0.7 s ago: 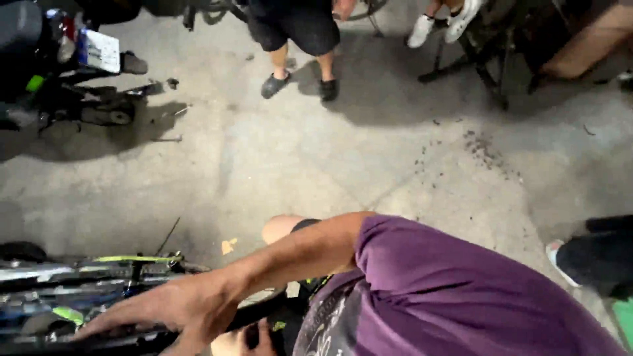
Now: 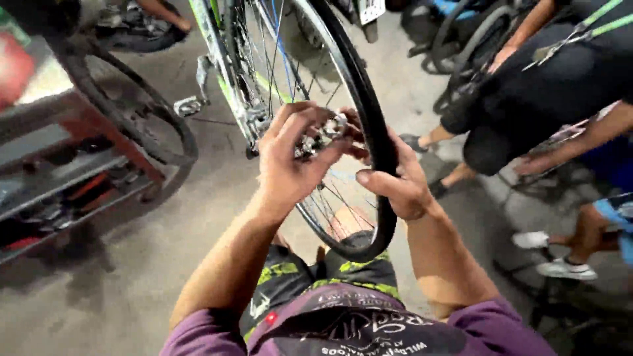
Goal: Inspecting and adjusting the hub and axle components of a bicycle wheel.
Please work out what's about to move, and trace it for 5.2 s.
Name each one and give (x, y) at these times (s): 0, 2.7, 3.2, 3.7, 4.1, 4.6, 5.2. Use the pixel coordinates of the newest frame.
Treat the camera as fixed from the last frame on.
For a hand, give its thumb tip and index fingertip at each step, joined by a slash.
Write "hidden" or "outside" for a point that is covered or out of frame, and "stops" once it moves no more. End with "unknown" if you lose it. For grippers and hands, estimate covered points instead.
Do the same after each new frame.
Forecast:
bicycle wheel with black tire and blue spokes: (321, 124) (321, 158) (336, 160) (347, 143) (346, 92) (332, 108) (316, 111)
round silver spoke wrench: (334, 128) hidden hidden hidden hidden (336, 139) (345, 144)
right hand: (358, 179)/(353, 117) (281, 171)/(290, 115) (299, 175)/(317, 103) (332, 170)/(352, 102) (361, 176)/(368, 118) (353, 179)/(363, 127) (350, 191)/(365, 138)

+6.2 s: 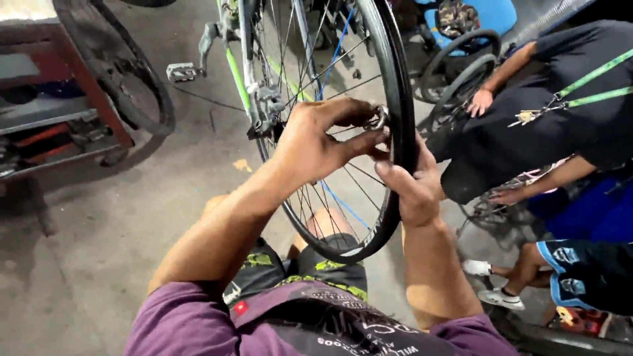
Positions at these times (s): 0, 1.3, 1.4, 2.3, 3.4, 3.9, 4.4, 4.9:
bicycle wheel with black tire and blue spokes: (334, 114) (349, 112) (346, 112) (340, 115) (343, 108) (332, 110) (336, 114) (346, 107)
round silver spoke wrench: (375, 119) (370, 146) (360, 120) (376, 93) (375, 145) (367, 121) (383, 126) (384, 128)
left hand: (385, 138)/(376, 110) (381, 162)/(372, 129) (375, 135)/(362, 105) (380, 111)/(382, 86) (384, 162)/(386, 134) (376, 141)/(370, 101) (381, 136)/(387, 117) (378, 128)/(390, 116)
right hand: (377, 164)/(385, 130) (368, 204)/(374, 164) (367, 207)/(376, 152) (365, 213)/(379, 159) (363, 201)/(396, 142) (373, 167)/(380, 123) (375, 178)/(392, 125) (374, 176)/(397, 129)

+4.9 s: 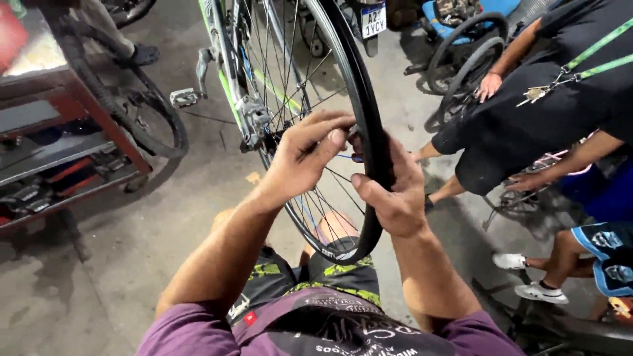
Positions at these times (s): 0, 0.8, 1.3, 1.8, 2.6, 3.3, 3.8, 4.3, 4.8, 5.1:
bicycle wheel with black tire and blue spokes: (316, 114) (304, 121) (306, 124) (327, 113) (330, 110) (329, 116) (332, 119) (325, 120) (298, 125) (300, 128)
round silver spoke wrench: (352, 131) (341, 173) (339, 115) (348, 131) (346, 144) (346, 147) (334, 145) (352, 162) (317, 134) (328, 123)
left hand: (345, 131)/(358, 118) (354, 186)/(351, 161) (348, 133)/(341, 99) (347, 140)/(359, 113) (352, 154)/(354, 123) (353, 157)/(348, 133) (336, 149)/(337, 138) (371, 182)/(376, 146) (332, 149)/(311, 117) (342, 144)/(325, 113)
right hand: (353, 177)/(370, 129) (342, 156)/(347, 102) (354, 173)/(357, 137) (346, 192)/(359, 122) (349, 191)/(369, 136) (351, 202)/(371, 130) (347, 201)/(365, 142) (345, 201)/(366, 140) (342, 180)/(339, 135) (349, 185)/(350, 145)

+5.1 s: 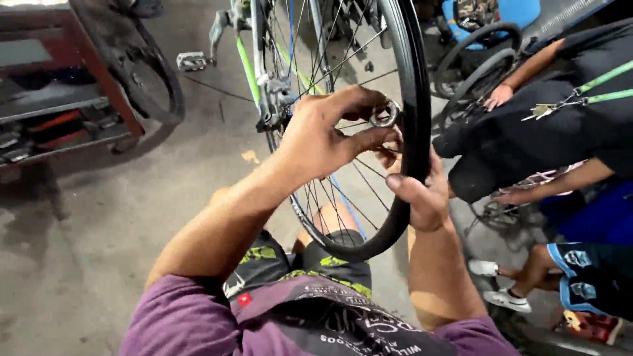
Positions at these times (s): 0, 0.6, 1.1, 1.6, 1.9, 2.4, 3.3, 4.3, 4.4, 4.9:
bicycle wheel with black tire and blue spokes: (344, 114) (347, 120) (351, 120) (356, 118) (354, 119) (349, 116) (349, 116) (344, 107) (342, 110) (339, 114)
round silver spoke wrench: (384, 114) (394, 116) (395, 126) (391, 128) (389, 130) (374, 135) (390, 109) (378, 144) (370, 136) (380, 100)
left hand: (395, 138)/(383, 102) (391, 140)/(388, 125) (393, 138)/(400, 114) (373, 123)/(384, 109) (397, 117)/(395, 109) (382, 153)/(376, 125) (390, 125)/(399, 99) (384, 163)/(388, 129) (379, 155)/(379, 120) (391, 125)/(387, 86)
right hand: (388, 182)/(394, 140) (387, 186)/(415, 117) (392, 185)/(418, 127) (384, 180)/(403, 133) (379, 192)/(392, 148) (405, 152)/(415, 96) (392, 172)/(409, 107) (400, 163)/(414, 111) (394, 146)/(405, 86) (387, 165)/(392, 114)

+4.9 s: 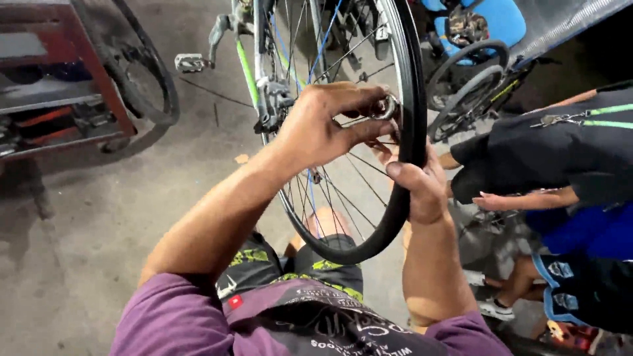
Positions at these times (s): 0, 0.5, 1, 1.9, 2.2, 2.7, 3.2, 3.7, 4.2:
bicycle wheel with black tire and blue spokes: (341, 119) (352, 115) (357, 113) (339, 133) (331, 133) (332, 126) (337, 129) (349, 122) (379, 109)
round silver spoke wrench: (383, 106) (391, 118) (389, 121) (392, 119) (369, 113) (367, 76) (378, 82) (387, 87) (371, 109)
left hand: (393, 129)/(390, 92) (391, 130)/(401, 120) (386, 129)/(396, 109) (388, 106)/(377, 139) (361, 118)/(374, 119) (381, 93)/(367, 60) (390, 93)/(382, 72) (397, 109)/(382, 76) (371, 116)/(377, 101)
right hand: (386, 168)/(392, 121) (382, 178)/(409, 110) (386, 171)/(408, 124) (386, 172)/(415, 122) (396, 170)/(411, 116) (388, 197)/(390, 133) (384, 211)/(386, 147) (398, 189)/(390, 150) (376, 187)/(407, 109)

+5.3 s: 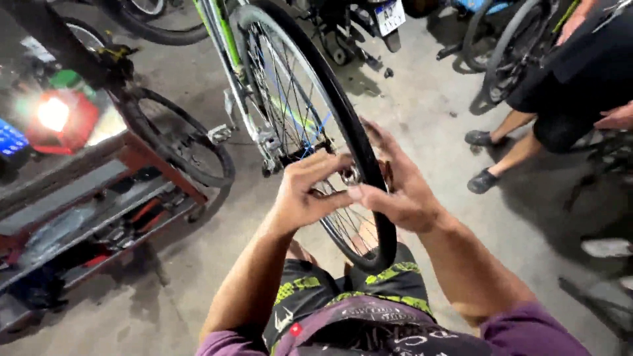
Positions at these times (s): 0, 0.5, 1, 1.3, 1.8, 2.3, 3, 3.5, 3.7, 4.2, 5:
bicycle wheel with black tire and blue spokes: (316, 136) (303, 140) (328, 136) (360, 139) (349, 154) (334, 156) (343, 143) (310, 144) (306, 146) (311, 144) (314, 141)
round silver spoke wrench: (349, 174) (327, 140) (333, 152) (330, 156) (325, 163) (321, 170) (317, 161) (313, 154) (315, 131) (346, 147) (346, 174)
left hand: (362, 197)/(355, 161) (345, 152)/(321, 125) (351, 161)/(343, 141) (328, 166)/(319, 144) (336, 165)/(339, 139) (315, 166)/(332, 153) (319, 168)/(317, 179) (328, 164)/(305, 134) (329, 141)/(307, 124) (353, 157)/(348, 144) (357, 184)/(358, 158)
right hand: (354, 190)/(359, 120) (355, 201)/(349, 156) (351, 217)/(348, 134) (376, 210)/(366, 133) (375, 182)/(372, 148) (342, 165)/(345, 158) (354, 214)/(352, 185) (356, 223)/(351, 174) (358, 223)/(355, 177) (363, 211)/(372, 150) (353, 216)/(369, 156)

